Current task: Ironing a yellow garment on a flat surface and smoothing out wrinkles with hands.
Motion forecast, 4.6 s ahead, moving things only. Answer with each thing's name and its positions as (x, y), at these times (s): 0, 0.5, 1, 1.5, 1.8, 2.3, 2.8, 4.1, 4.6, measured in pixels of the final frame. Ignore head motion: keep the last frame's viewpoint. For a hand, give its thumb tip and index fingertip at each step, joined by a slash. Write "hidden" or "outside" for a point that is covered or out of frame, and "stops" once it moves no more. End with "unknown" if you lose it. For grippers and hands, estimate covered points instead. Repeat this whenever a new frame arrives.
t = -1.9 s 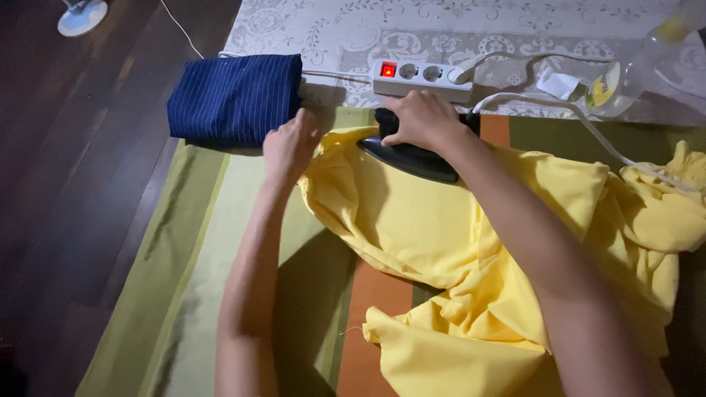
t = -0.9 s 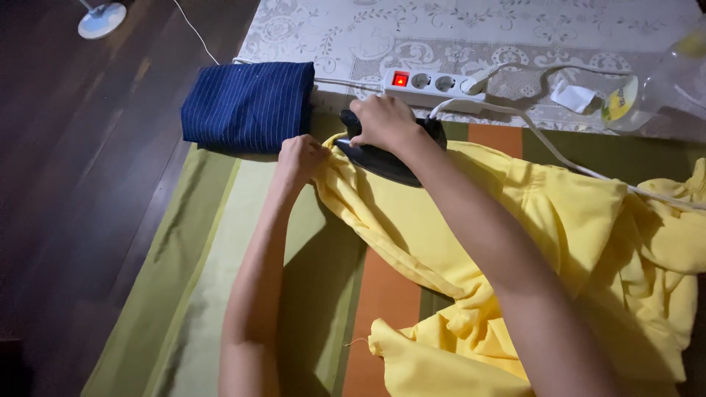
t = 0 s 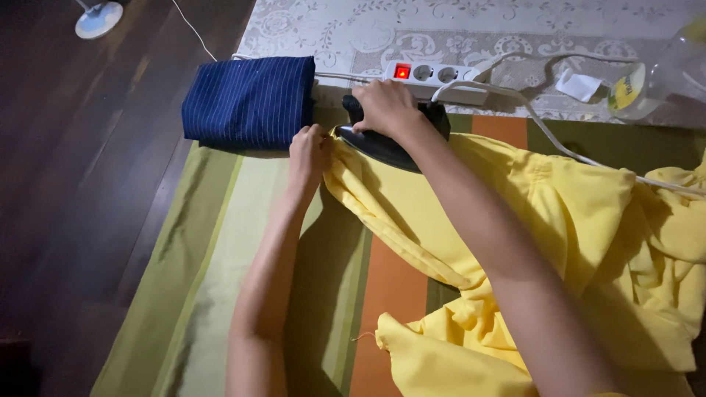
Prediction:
black iron: (393, 139) (416, 151) (399, 139) (422, 160) (415, 157) (403, 149) (435, 206) (411, 202) (391, 192)
left hand: (328, 137)/(324, 137) (327, 138)/(327, 135) (328, 139)/(327, 137) (328, 139)/(327, 137) (327, 140)/(326, 139) (327, 141)/(328, 140) (330, 138)/(326, 138) (306, 176)/(310, 145) (301, 181)/(307, 151)
right hand: (356, 132)/(363, 100) (379, 142)/(390, 109) (360, 132)/(371, 100) (385, 150)/(399, 123) (379, 148)/(391, 118) (365, 137)/(372, 100) (396, 196)/(414, 170) (374, 197)/(388, 168) (353, 185)/(361, 155)

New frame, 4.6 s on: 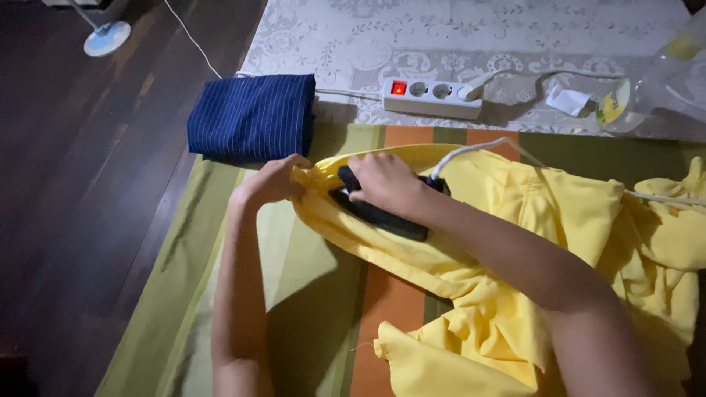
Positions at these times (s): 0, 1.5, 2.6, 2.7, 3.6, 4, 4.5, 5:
black iron: (389, 205) (399, 222) (395, 226) (391, 225) (411, 206) (423, 188) (424, 187) (429, 210)
left hand: (301, 195)/(307, 165) (315, 257)/(328, 241) (314, 224)/(278, 191) (309, 225)/(280, 189) (303, 228)/(292, 209) (383, 276)/(384, 254) (452, 313)/(475, 295) (458, 321)/(482, 306)
right hand: (352, 198)/(359, 170) (363, 222)/(372, 195) (361, 231)/(368, 202) (357, 228)/(366, 200) (372, 204)/(383, 175) (386, 179)/(402, 151) (386, 178)/(402, 150) (392, 205)/(404, 175)

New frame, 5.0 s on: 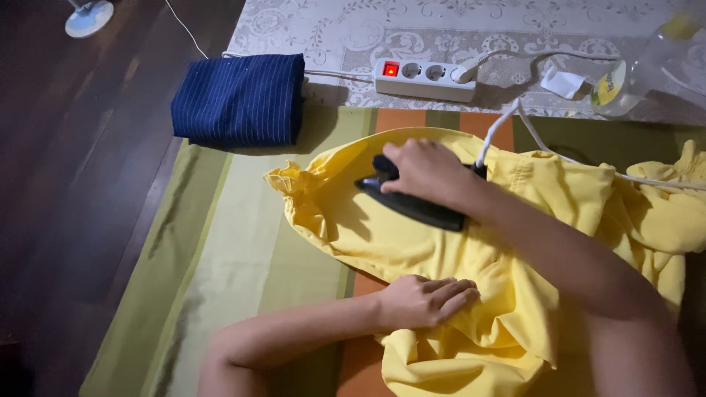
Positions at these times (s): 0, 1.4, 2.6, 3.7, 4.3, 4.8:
black iron: (421, 195) (428, 217) (419, 229) (401, 216) (387, 243) (380, 241)
left hand: (450, 304)/(473, 289) (435, 305)/(448, 279) (319, 278)/(330, 268) (312, 225)/(286, 191) (298, 226)/(281, 190) (302, 216)/(296, 210)
right hand: (383, 190)/(396, 160) (390, 217)/(400, 187) (380, 227)/(393, 199) (362, 213)/(375, 185) (353, 248)/(360, 221) (342, 242)/(348, 215)

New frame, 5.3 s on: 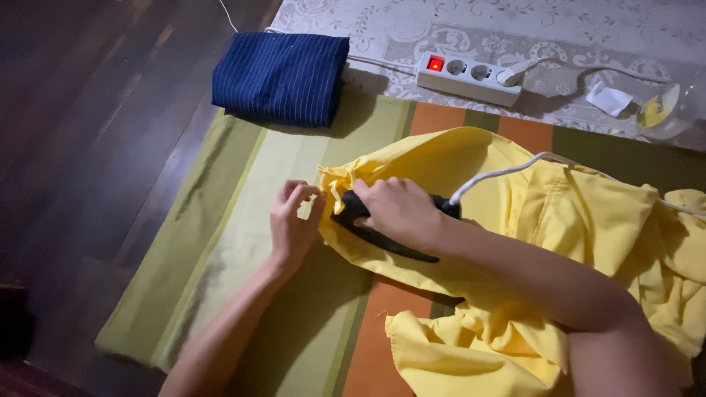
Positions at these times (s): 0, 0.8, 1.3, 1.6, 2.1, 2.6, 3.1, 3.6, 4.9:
black iron: (396, 225) (405, 224) (382, 206) (413, 230) (420, 252) (400, 245) (422, 261) (408, 259) (409, 248)
left hand: (322, 197)/(317, 193) (316, 194)/(308, 194) (310, 192)/(307, 195) (310, 193)/(306, 195) (308, 193)/(303, 195) (312, 202)/(307, 198) (313, 202)/(308, 199) stops
right hand: (358, 221)/(367, 196) (367, 220)/(380, 194) (346, 202)/(356, 173) (377, 227)/(388, 201) (381, 254)/(396, 225) (362, 247)/(371, 221) (384, 265)/(394, 237) (370, 260)/(379, 237) (371, 246)/(381, 223)

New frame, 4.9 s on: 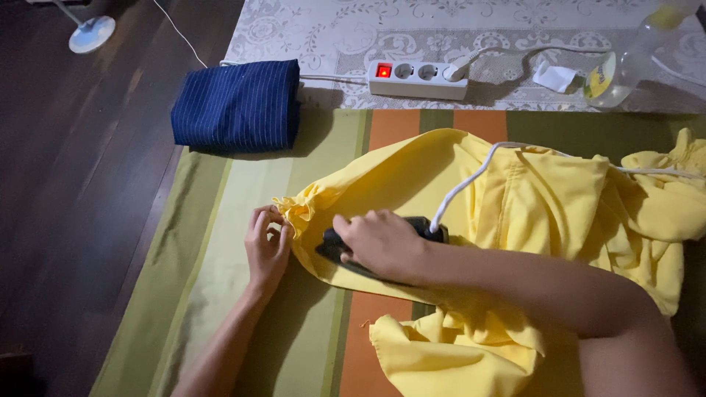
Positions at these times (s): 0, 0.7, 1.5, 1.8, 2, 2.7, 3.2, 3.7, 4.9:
black iron: (382, 253) (390, 255) (400, 223) (399, 232) (406, 208) (394, 250) (380, 258) (414, 212) (417, 205)
left hand: (287, 225)/(282, 222) (286, 225)/(282, 223) (286, 225)/(282, 224) (286, 225)/(282, 224) (287, 225)/(283, 224) (280, 223)/(277, 217) (283, 227)/(278, 224) (284, 235)/(279, 231) (472, 347)/(490, 332)
right hand: (344, 257)/(351, 233) (354, 264)/(360, 240) (361, 218)/(371, 191) (362, 233)/(371, 205) (365, 203)/(375, 176) (357, 260)/(367, 232) (346, 266)/(353, 241) (376, 214)/(386, 183) (380, 205)/(392, 177)

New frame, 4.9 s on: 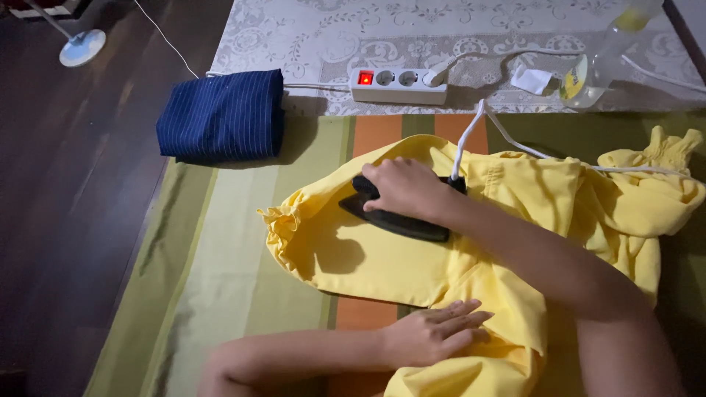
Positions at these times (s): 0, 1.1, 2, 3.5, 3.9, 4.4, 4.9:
black iron: (404, 207) (392, 218) (402, 249) (409, 256) (388, 256) (397, 260) (373, 258)
left hand: (460, 345)/(477, 330) (466, 355)/(480, 342) (468, 365)/(499, 341) (473, 367)/(503, 343) (467, 362)/(505, 354) (468, 360)/(502, 353) (461, 359)/(505, 358)
right hand: (367, 208)/(378, 180) (353, 223)/(363, 193) (367, 261)/(374, 233) (374, 269)/(382, 243) (354, 276)/(359, 246) (362, 278)/(359, 244) (340, 275)/(343, 248)

